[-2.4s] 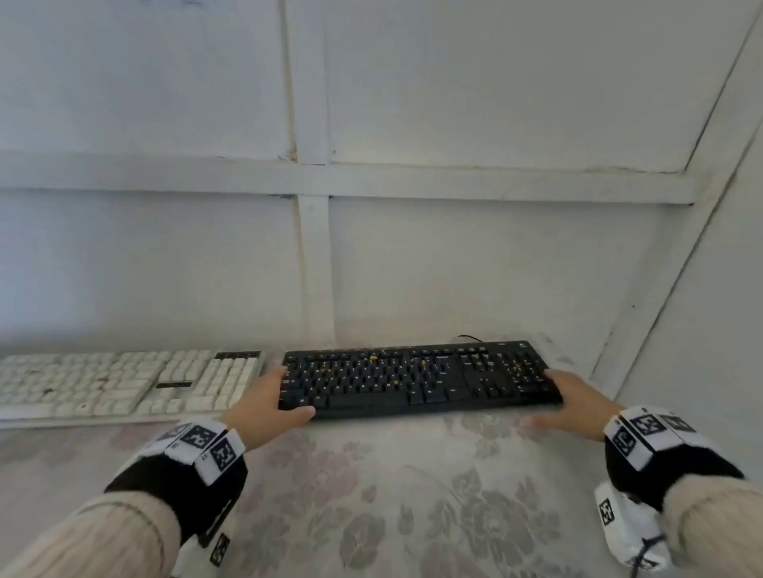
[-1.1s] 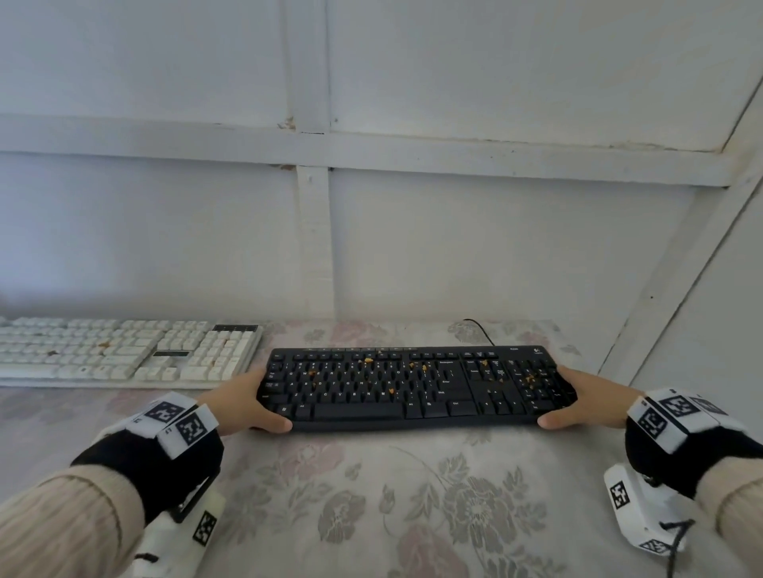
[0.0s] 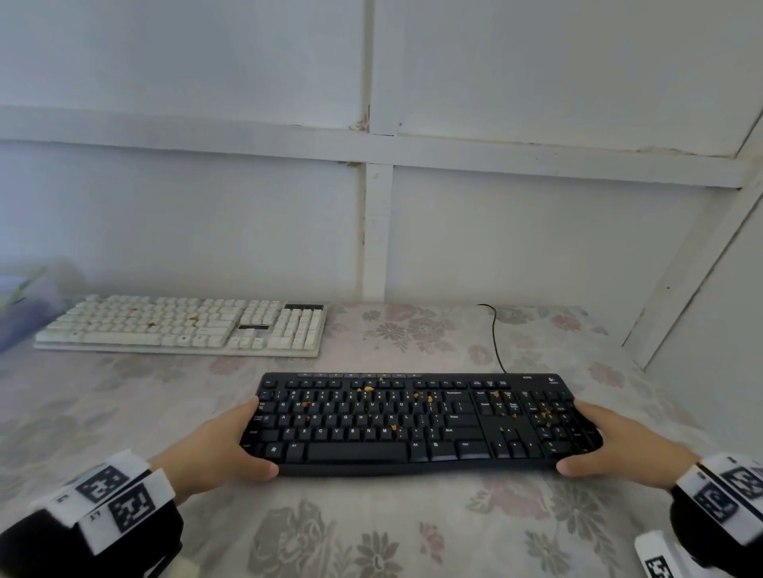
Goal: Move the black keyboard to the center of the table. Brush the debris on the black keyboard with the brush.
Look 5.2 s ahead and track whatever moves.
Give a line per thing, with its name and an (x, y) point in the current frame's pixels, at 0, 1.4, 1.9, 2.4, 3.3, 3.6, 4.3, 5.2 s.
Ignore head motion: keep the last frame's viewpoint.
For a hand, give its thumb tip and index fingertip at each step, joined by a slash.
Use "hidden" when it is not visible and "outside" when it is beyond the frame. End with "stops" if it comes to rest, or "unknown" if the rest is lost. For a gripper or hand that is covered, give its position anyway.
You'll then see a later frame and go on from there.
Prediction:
black keyboard: (417, 421) (331, 433) (351, 442) stops
translucent plastic container: (21, 312) (21, 312) (21, 312) (21, 312) (19, 330) (5, 351) outside outside
green brush with yellow bristles: (14, 298) (14, 298) (14, 298) (14, 298) (14, 298) (14, 298) (14, 298) outside
left hand: (277, 472)/(283, 410) (130, 444)/(137, 392) (48, 417)/(62, 377) outside outside outside outside outside
right hand: (546, 472)/(551, 407) (399, 446)/(449, 392) (239, 418)/(280, 364) outside/(69, 328) outside outside outside outside

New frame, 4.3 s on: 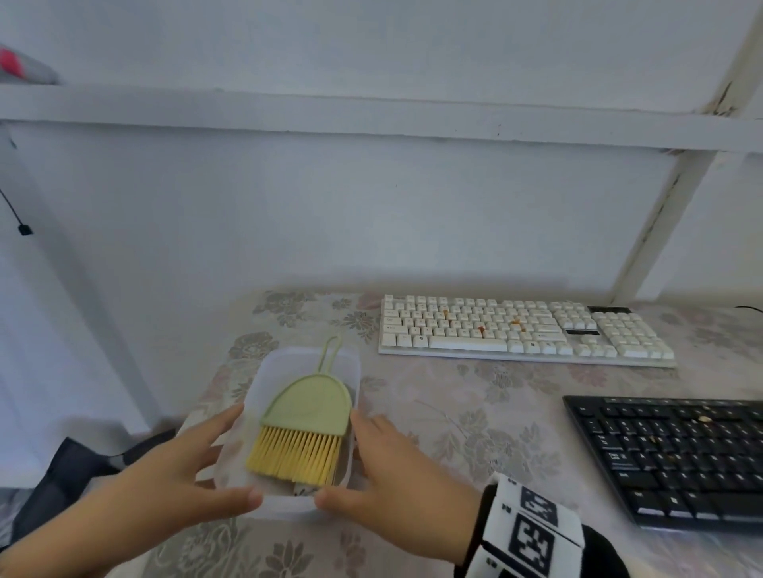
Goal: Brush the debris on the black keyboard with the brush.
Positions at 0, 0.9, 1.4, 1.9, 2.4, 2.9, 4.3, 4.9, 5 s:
black keyboard: (691, 456) (691, 456) (691, 456) (691, 456) outside outside outside outside outside
translucent plastic container: (293, 434) (289, 443) (511, 400) stops
green brush with yellow bristles: (306, 420) (314, 418) (458, 388) outside outside outside outside outside outside
left hand: (255, 527)/(256, 401) (248, 534)/(244, 391) (435, 482)/(397, 356) outside/(652, 390) (717, 495)/(652, 407) (686, 533)/(633, 417) (655, 536)/(583, 398) (702, 570)/(586, 402) (671, 560)/(577, 398)
right hand: (305, 485)/(320, 412) (333, 379)/(340, 350) (492, 369)/(492, 343) outside outside outside outside outside outside

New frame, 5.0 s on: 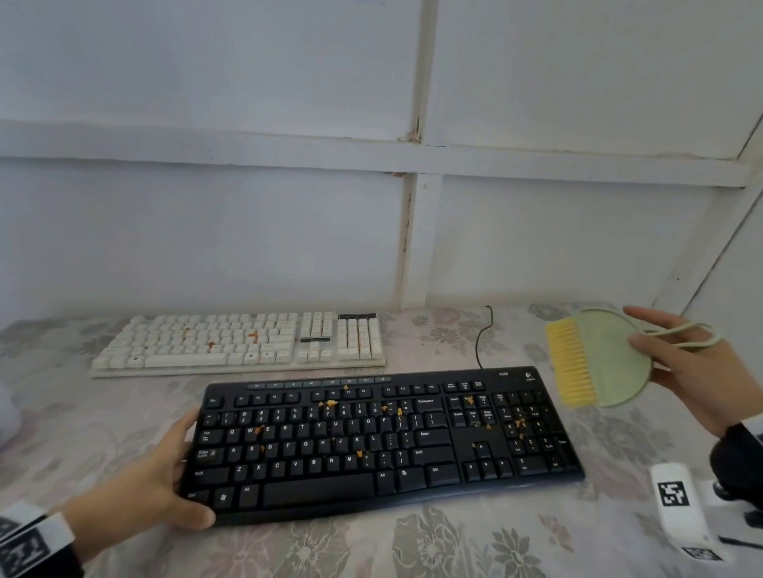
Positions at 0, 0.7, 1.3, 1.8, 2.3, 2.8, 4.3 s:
green brush with yellow bristles: (603, 358) (611, 438) (607, 448) (589, 398) (577, 382) (583, 440) (566, 435)
right hand: (630, 333)/(623, 309) (618, 410)/(606, 396) (606, 407)/(601, 396) (605, 375)/(591, 359) (592, 361)/(580, 339) (591, 416)/(576, 401) (572, 419)/(560, 400)

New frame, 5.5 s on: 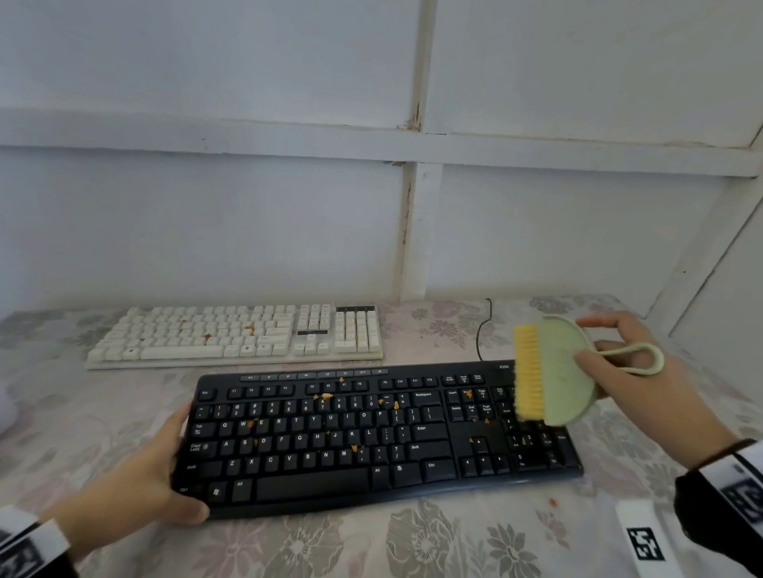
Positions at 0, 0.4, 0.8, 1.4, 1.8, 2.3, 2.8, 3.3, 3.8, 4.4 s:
green brush with yellow bristles: (558, 371) (555, 439) (544, 377) (549, 379) (556, 421) (534, 430) (522, 393) (530, 390) (523, 449) (518, 448)
right hand: (576, 351)/(571, 327) (560, 408)/(549, 397) (558, 357)/(551, 336) (568, 356)/(557, 337) (561, 378)/(551, 369) (543, 401)/(534, 391) (538, 366)/(528, 349) (546, 357)/(538, 341) (526, 411)/(518, 402) (525, 416)/(516, 406)

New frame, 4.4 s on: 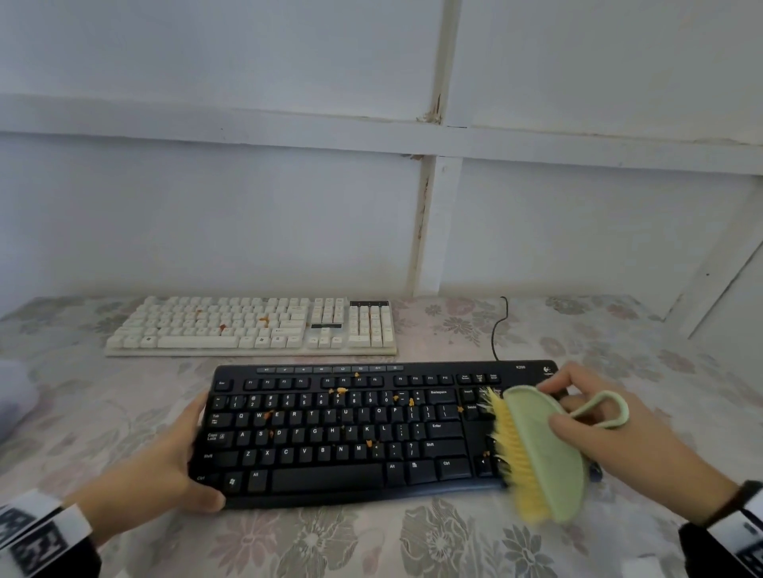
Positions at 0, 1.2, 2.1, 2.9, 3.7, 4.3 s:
green brush with yellow bristles: (539, 450) (515, 382) (499, 428) (513, 458) (484, 416) (486, 496)
right hand: (546, 418)/(537, 408) (529, 356)/(524, 341) (506, 396)/(501, 387) (511, 408)/(502, 399) (494, 374)/(486, 361) (485, 447)/(481, 438)

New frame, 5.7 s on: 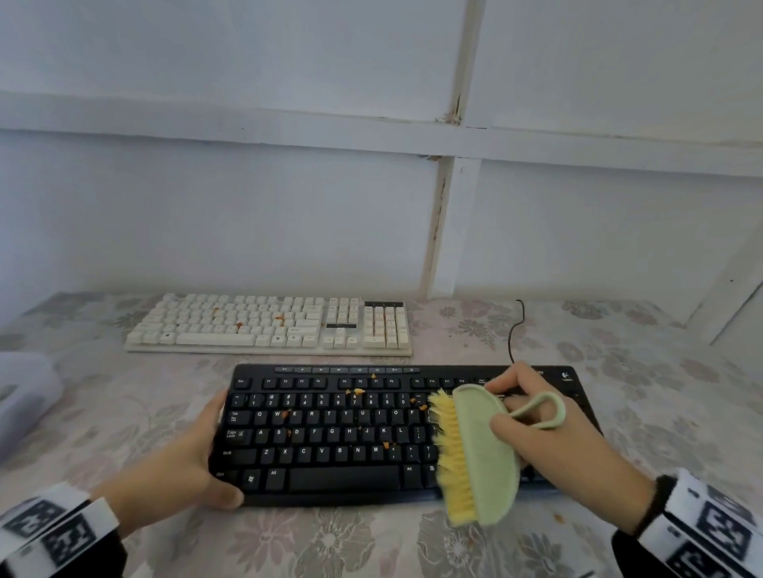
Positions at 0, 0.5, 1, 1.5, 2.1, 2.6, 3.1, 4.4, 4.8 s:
green brush with yellow bristles: (479, 453) (461, 389) (467, 387) (470, 468) (442, 446) (440, 423) (438, 376) (419, 387) (397, 422)
right hand: (490, 418)/(486, 405) (475, 363)/(474, 346) (486, 358)/(484, 341) (477, 428)/(470, 417) (452, 413)/(445, 397) (453, 398)/(451, 383) (453, 353)/(454, 335) (435, 357)/(434, 339) (410, 394)/(408, 375)

